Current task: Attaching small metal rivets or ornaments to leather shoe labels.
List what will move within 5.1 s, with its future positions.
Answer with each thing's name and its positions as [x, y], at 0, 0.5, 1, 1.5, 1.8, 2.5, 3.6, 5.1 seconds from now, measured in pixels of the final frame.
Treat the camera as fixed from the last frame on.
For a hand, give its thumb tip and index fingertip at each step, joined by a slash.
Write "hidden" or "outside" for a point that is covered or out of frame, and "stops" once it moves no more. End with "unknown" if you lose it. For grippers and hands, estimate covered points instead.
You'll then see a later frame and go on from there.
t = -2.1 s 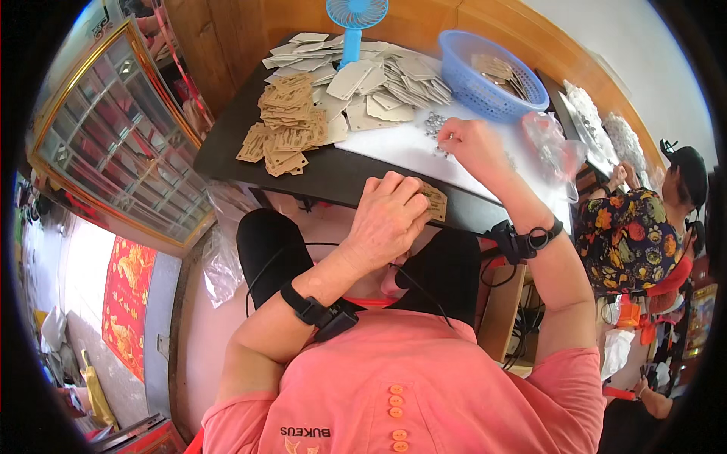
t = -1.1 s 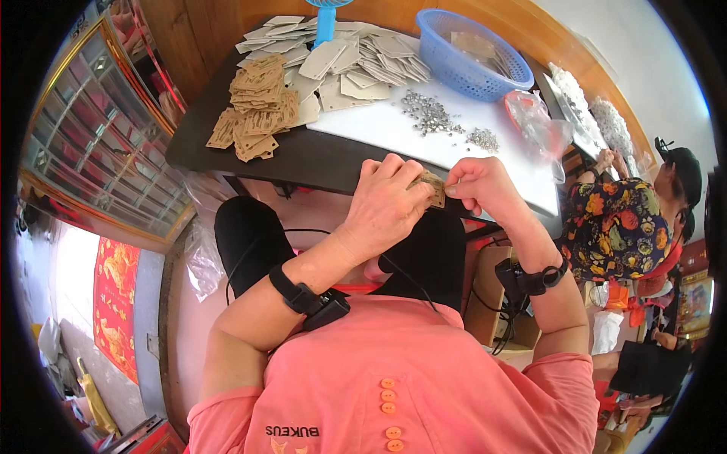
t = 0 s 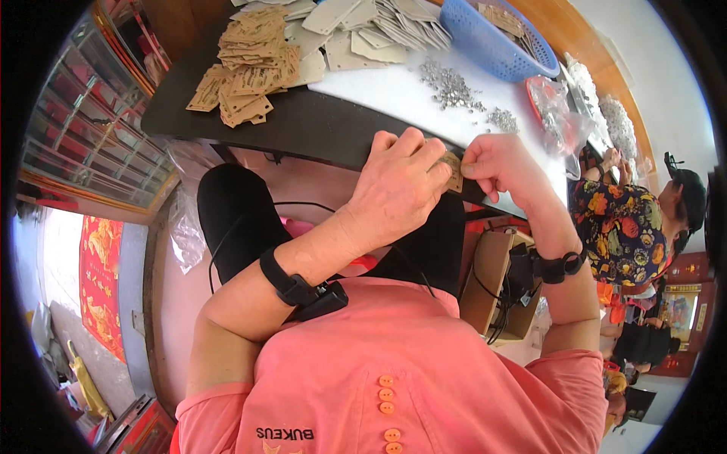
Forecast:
left hand: [436, 185]/[443, 175] [433, 188]/[438, 175] [430, 185]/[436, 171] [429, 186]/[439, 172] [428, 187]/[438, 172] [429, 190]/[439, 176] [426, 189]/[435, 177] [417, 185]/[432, 172]
right hand: [467, 170]/[470, 173] [469, 164]/[472, 167] [472, 112]/[474, 111] [480, 117]/[481, 114] [468, 120]/[471, 115] [453, 149]/[457, 150] [460, 132]/[461, 131] [446, 112]/[444, 105]

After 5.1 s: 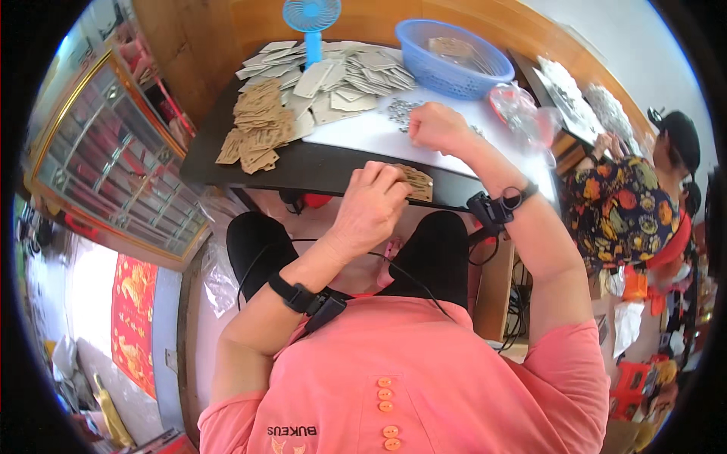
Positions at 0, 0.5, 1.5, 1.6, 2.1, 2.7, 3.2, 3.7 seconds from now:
left hand: [399, 204]/[407, 190] [387, 199]/[392, 181] [386, 203]/[390, 185] stops
right hand: [418, 141]/[417, 136] [422, 141]/[424, 139] [422, 144]/[425, 143] [423, 142]/[426, 142] [403, 165]/[406, 164] stops

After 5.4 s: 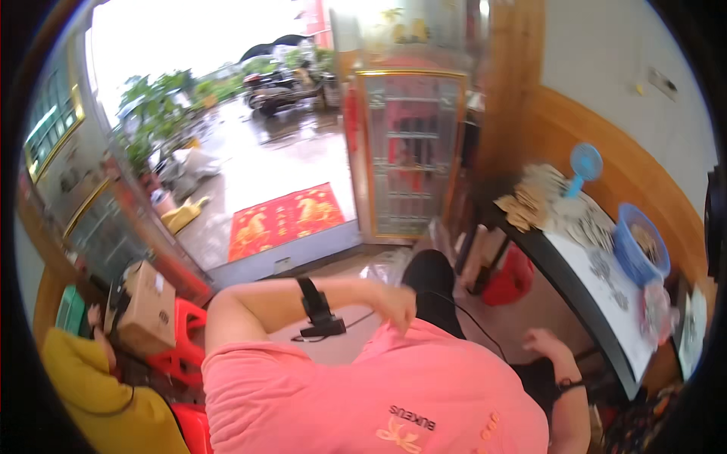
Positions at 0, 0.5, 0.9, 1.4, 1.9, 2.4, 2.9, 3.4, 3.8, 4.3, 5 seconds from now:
left hand: [399, 331]/[404, 328] [341, 385]/[348, 386] [304, 333]/[303, 328] [349, 346]/[347, 345] [435, 326]/[439, 317] [432, 302]/[426, 284] [441, 291]/[417, 278] [441, 291]/[419, 279] [436, 290]/[413, 280] [433, 278]/[407, 276] [433, 283]/[412, 276]
right hand: [522, 348]/[524, 338] [558, 350]/[564, 345] [553, 354]/[558, 349] [546, 355]/[552, 345] [510, 354]/[508, 358] [541, 333]/[544, 329] [566, 310]/[569, 305] [573, 316]/[571, 320] [572, 314]/[568, 322] [562, 326]/[558, 335] [537, 330]/[538, 319]

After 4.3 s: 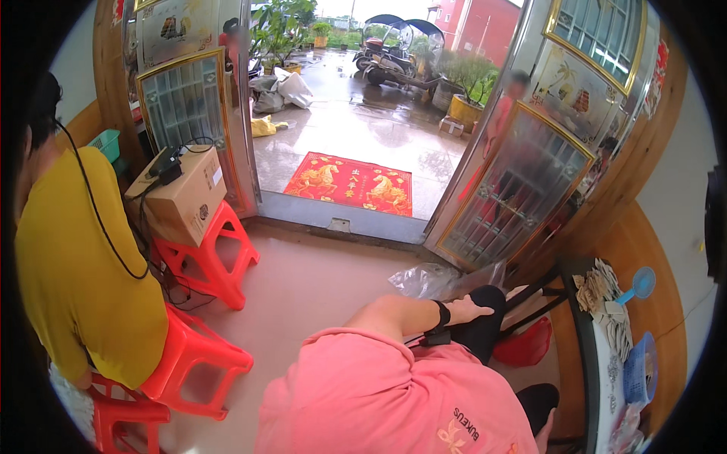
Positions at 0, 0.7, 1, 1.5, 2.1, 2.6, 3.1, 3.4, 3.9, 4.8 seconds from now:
left hand: [488, 312]/[462, 299] [489, 317]/[468, 301] [488, 322]/[468, 305] [492, 324]/[471, 306] [499, 337]/[478, 309] [505, 357]/[505, 318] [522, 362]/[527, 344] [572, 300]/[578, 291] [595, 297]/[595, 273] [584, 294]/[594, 284]
right hand: [560, 405]/[548, 412] [543, 398]/[544, 391] [550, 398]/[548, 395] [556, 401]/[548, 405] [553, 415]/[541, 417] [540, 420]/[543, 426] [526, 427]/[539, 423] [531, 421]/[543, 416] [523, 422]/[535, 419] [525, 410]/[537, 407]

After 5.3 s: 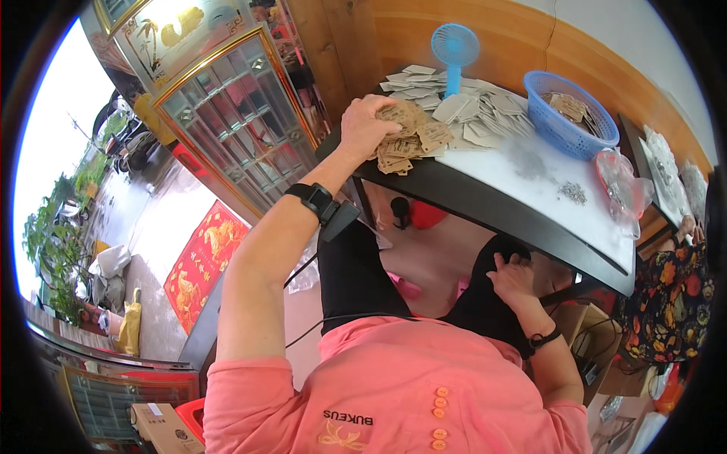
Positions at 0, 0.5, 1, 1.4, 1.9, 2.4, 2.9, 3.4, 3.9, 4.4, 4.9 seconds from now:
brown printed label with punched holes: [393, 115] [481, 198] [527, 188] [523, 203] [524, 203] [526, 202] [525, 202] [529, 200] [525, 202] [480, 230] [466, 235]
grey backing card: [451, 108] [451, 108] [451, 108] [451, 108] [456, 113] [455, 113] [451, 111] [457, 112] [456, 181] [458, 221] [448, 223]
left hand: [397, 132]/[396, 108] [479, 220]/[480, 178] [457, 116]/[444, 94] [462, 126]/[460, 106] [450, 127]/[451, 102] [441, 105]/[446, 96] [443, 98]/[442, 95] [449, 103]/[452, 95] [460, 176]/[473, 165] [464, 201]/[490, 202] [459, 205]/[482, 206]
right hand: [490, 275]/[499, 255] [500, 205]/[492, 197] [541, 194]/[537, 192] [537, 210]/[534, 205] [537, 211]/[535, 205] [538, 210]/[536, 204] [537, 210]/[536, 205] [541, 208]/[538, 205] [538, 208]/[536, 199] [493, 222]/[487, 202] [471, 227]/[471, 205]

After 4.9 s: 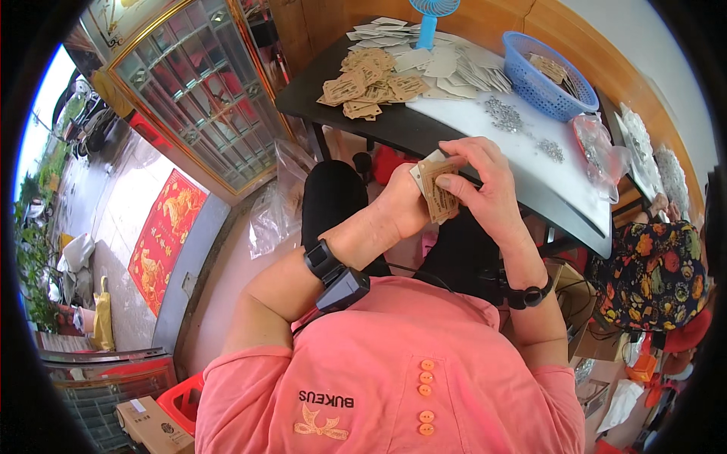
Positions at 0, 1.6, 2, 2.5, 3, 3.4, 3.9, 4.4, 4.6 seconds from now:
brown printed label with punched holes: [441, 187] [500, 151] [512, 150] [504, 170] [521, 155] [483, 147] hidden hidden hidden
grey backing card: [420, 175] [508, 150] [517, 148] [507, 167] [521, 154] [485, 144] [495, 154] stops
left hand: [432, 156]/[458, 157] [457, 166]/[461, 150] [466, 176]/[470, 167] [505, 154]/[507, 144] [505, 154]/[493, 153] [468, 150]/[472, 132] [473, 150]/[482, 139] [472, 159]/[479, 145] [474, 162]/[477, 148]
right hand: [447, 178]/[447, 154] [507, 165]/[516, 153] [509, 164]/[521, 164] [502, 174]/[510, 158] [527, 161]/[532, 146] [497, 157]/[505, 155] [506, 164]/[511, 160] stops

